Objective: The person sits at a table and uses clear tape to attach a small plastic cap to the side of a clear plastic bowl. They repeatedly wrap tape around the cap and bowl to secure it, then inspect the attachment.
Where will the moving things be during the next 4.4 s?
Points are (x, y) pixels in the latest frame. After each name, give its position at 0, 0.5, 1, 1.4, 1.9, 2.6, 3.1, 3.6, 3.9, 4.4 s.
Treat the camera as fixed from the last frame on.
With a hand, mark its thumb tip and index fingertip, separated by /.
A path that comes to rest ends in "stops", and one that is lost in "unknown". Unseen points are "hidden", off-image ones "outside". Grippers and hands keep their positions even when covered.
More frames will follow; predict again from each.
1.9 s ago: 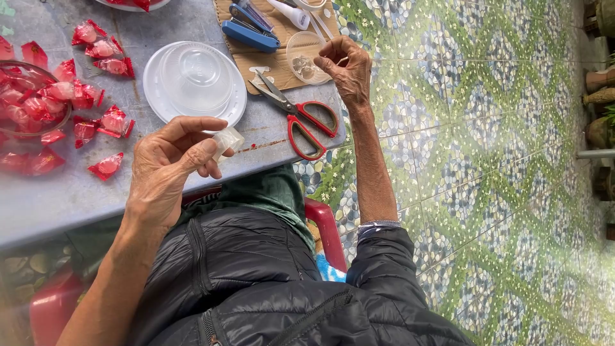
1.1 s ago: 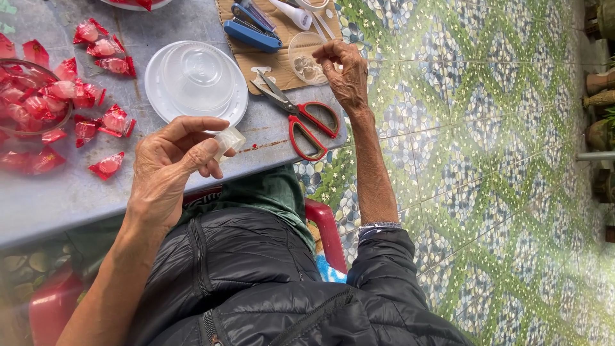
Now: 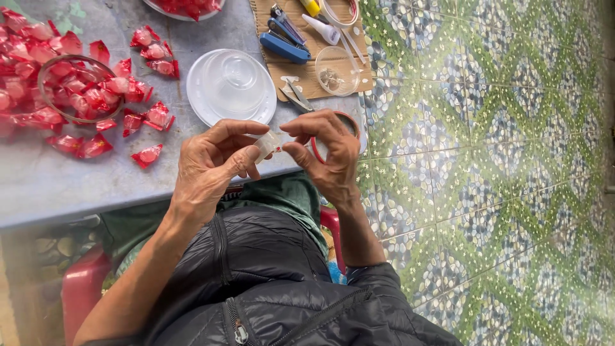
clear tape roll: (270, 143) (255, 137) (263, 140) (268, 148) (269, 145) (275, 147) (269, 139) (260, 136) (258, 145) (277, 149)
left hand: (262, 150)/(265, 130) (263, 144)/(258, 120) (256, 144)/(256, 122) (257, 146)/(267, 126) (262, 151)/(258, 129) (259, 144)/(268, 133) (255, 142)/(253, 137) (239, 140)/(241, 144) (238, 146)/(240, 150) (243, 142)/(243, 143)
right hand: (280, 144)/(285, 127) (264, 138)/(267, 128) (273, 137)/(276, 125) (276, 143)/(283, 125) (264, 152)/(280, 141) (275, 154)/(285, 146) (268, 148)/(275, 146) (260, 147)/(258, 152) (260, 154)/(266, 153) (280, 145)/(293, 138)

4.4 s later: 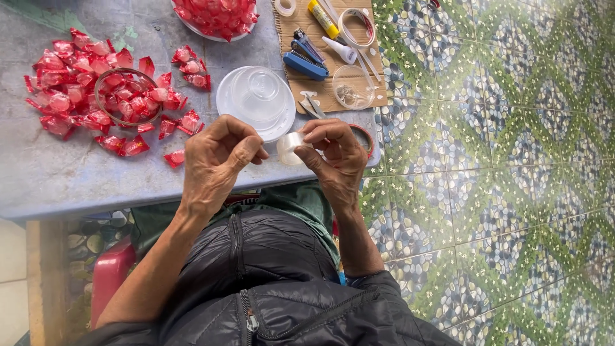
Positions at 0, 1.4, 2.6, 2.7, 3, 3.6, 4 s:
clear tape roll: (292, 149) (247, 130) (291, 130) (288, 125) (296, 118) hidden hidden
left hand: (262, 140)/(262, 142) (230, 114)/(225, 115) (239, 120)/(235, 119) (242, 121)/(240, 119) (237, 117)/(241, 111) (219, 95)/(215, 78) (231, 76)/(228, 81)
right hand: (295, 145)/(307, 140) (249, 148)/(251, 134) (268, 129)/(265, 123) (263, 123)/(264, 115) (270, 117)/(275, 117) (292, 85)/(294, 86) (293, 83)/(294, 85)

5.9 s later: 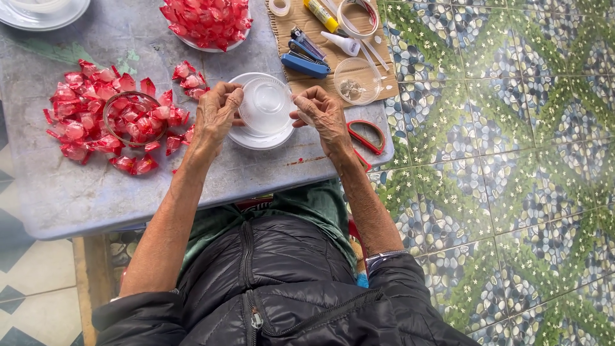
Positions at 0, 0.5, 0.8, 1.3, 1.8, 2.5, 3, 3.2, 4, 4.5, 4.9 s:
clear tape roll: (305, 115) (300, 108) hidden hidden hidden hidden hidden (310, 148) (337, 158) (321, 166) (332, 146)
clear ribbed plastic bowl: (265, 103) (252, 101) (252, 112) (256, 126) (260, 132) (264, 133) (249, 143) (246, 146) (220, 211) (247, 235) (249, 234)
clear ribbed plastic bowl: (263, 113) (238, 94) (230, 103) (228, 107) (234, 110) (240, 112) (231, 118) (228, 118) (220, 173) (253, 197) (256, 195)
left hand: (238, 88)/(242, 89) (215, 96)/(228, 76) (215, 123)/(219, 89) (206, 138)/(212, 94) (212, 142)/(206, 135) (220, 152)/(222, 120) (267, 158)/(198, 114) (260, 158)/(199, 109) (204, 233)/(217, 155) (231, 263)/(274, 182) (232, 260)/(274, 178)
right hand: (296, 99)/(298, 101) (293, 94)/(293, 94) (291, 104)/(292, 106) (297, 123)/(297, 121) (302, 132)/(303, 133) (295, 135)/(305, 132) (277, 146)/(292, 143) (286, 145)/(298, 142) (308, 170)/(311, 171) (295, 182)/(301, 184) (297, 155)/(305, 148)

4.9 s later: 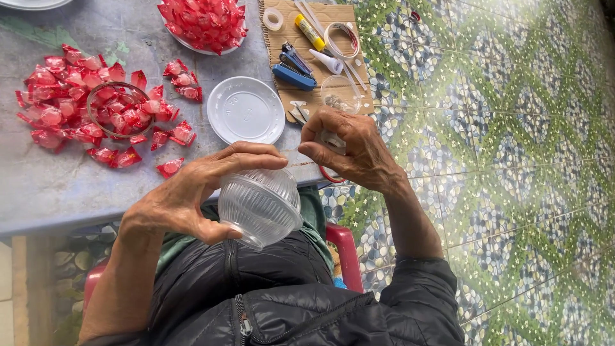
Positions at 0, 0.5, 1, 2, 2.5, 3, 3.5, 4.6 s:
clear tape roll: (332, 142) (327, 139) (354, 136) (322, 153) (320, 149) (320, 147) (318, 138) (316, 141)
clear ribbed plastic bowl: (258, 216) (264, 211) (264, 193) (263, 174) (266, 176) (267, 178) (270, 180) (270, 205)
clear ribbed plastic bowl: (265, 181) (268, 178) (266, 162) (264, 143) (268, 145) (270, 147) (268, 143) (272, 166)
left hand: (245, 238)/(283, 166) (255, 231)/(285, 161) (256, 214)/(280, 145) (270, 192)/(271, 124) (269, 194)/(273, 128) (277, 199)/(272, 137) (267, 199)/(290, 179) (265, 223)/(282, 196)
right hand: (300, 148)/(307, 143) (295, 140)/(304, 132) (318, 136)/(325, 134) (283, 163)/(304, 156) (282, 162)/(306, 148) (281, 166)/(304, 147) (286, 160)/(300, 144) (287, 162)/(291, 151)

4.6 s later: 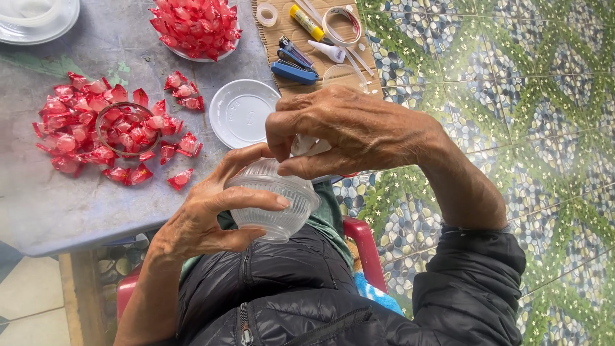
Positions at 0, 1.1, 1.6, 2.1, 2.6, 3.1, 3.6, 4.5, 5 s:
clear tape roll: (309, 145) (309, 144) (284, 163) (293, 182) (301, 193) (310, 196) (258, 133) (317, 110) (323, 112)
clear ribbed plastic bowl: (272, 213) (239, 209) (212, 223) (216, 244) (224, 245) (159, 238) (187, 137) (256, 197) (230, 176)
clear ribbed plastic bowl: (270, 173) (281, 192) (260, 210) (270, 228) (277, 229) (316, 279) (271, 158) (300, 169) (293, 171)
left hand: (268, 231)/(282, 203) (209, 207)/(240, 167) (181, 219)/(211, 182) (192, 233)/(221, 200) (186, 243)/(227, 195) (188, 222)/(220, 181) (158, 131)/(166, 100) (214, 180)/(235, 148) (194, 162)/(212, 133)
right hand: (280, 171)/(285, 158) (279, 151)/(269, 130) (280, 168)/(270, 148) (303, 180)/(272, 189) (304, 186)/(283, 190) (311, 187)/(291, 185) (249, 137)/(243, 115) (323, 100)/(307, 86) (325, 102)/(312, 88)

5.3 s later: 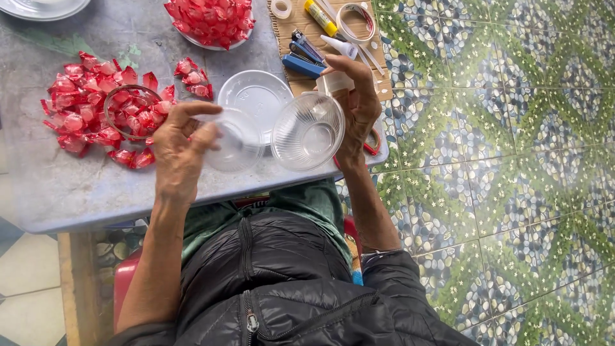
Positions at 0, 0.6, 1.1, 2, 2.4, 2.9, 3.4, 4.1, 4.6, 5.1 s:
clear tape roll: (335, 83) (307, 99) (298, 123) (307, 119) (312, 121) (301, 117) (319, 113) (306, 123) (279, 135) (274, 161)
clear ribbed plastic bowl: (231, 140) (248, 153) (248, 153) (248, 153) (248, 153) (248, 153) (248, 153) (248, 153) (248, 153) hidden
clear ribbed plastic bowl: (308, 132) (286, 151) (277, 179) (238, 128) (249, 112) (214, 101) (235, 93) (251, 98) stops
left hand: (217, 124)/(216, 109) (260, 152)/(254, 127) (274, 155)/(271, 148) (189, 156)/(261, 129) (235, 157)/(238, 148) (185, 137)/(192, 133) (233, 121)/(232, 110) (266, 130)/(264, 111) (285, 147)/(270, 130) (268, 150)/(273, 137)
right hand: (332, 79)/(334, 61) (307, 93)/(298, 77) (295, 109)/(285, 97) (297, 113)/(295, 88) (303, 118)/(298, 101) (291, 120)/(304, 107) (311, 115)/(327, 101) (308, 104)/(284, 104) (279, 129)/(265, 109) (300, 136)/(276, 114)

